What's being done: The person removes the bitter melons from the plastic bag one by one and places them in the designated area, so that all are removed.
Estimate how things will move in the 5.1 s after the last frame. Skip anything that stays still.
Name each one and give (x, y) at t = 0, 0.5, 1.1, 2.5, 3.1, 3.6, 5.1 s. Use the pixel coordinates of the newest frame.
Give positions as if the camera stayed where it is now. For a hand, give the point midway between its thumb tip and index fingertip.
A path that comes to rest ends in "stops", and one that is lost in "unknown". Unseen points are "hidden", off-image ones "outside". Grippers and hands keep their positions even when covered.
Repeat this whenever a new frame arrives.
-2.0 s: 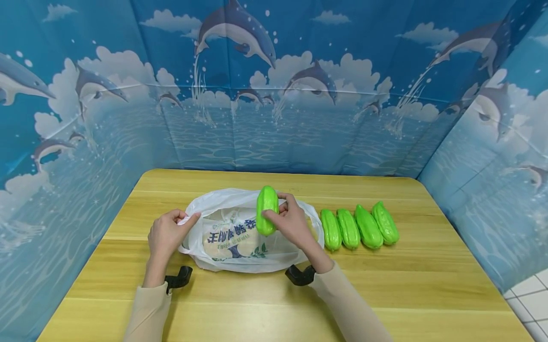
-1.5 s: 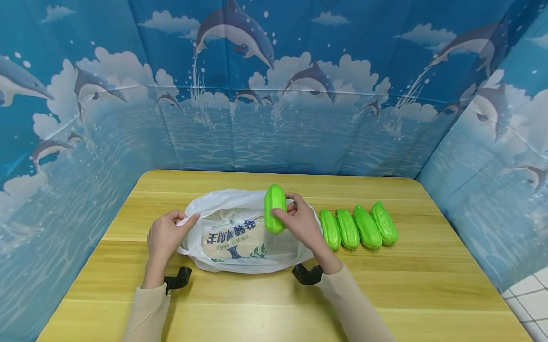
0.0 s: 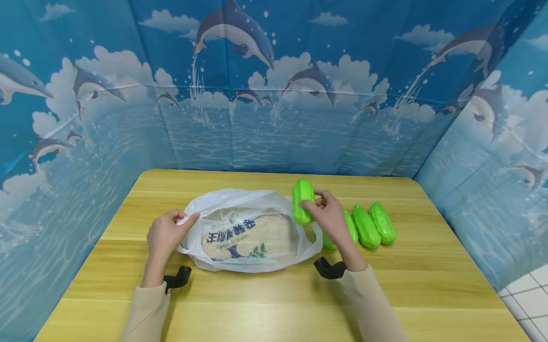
green bitter melon: (303, 201) (314, 199) (328, 200) (358, 202) (375, 203) (389, 204) (400, 213)
right hand: (315, 196) (327, 193) (341, 192) (372, 197) (389, 199) (403, 200) (413, 211)

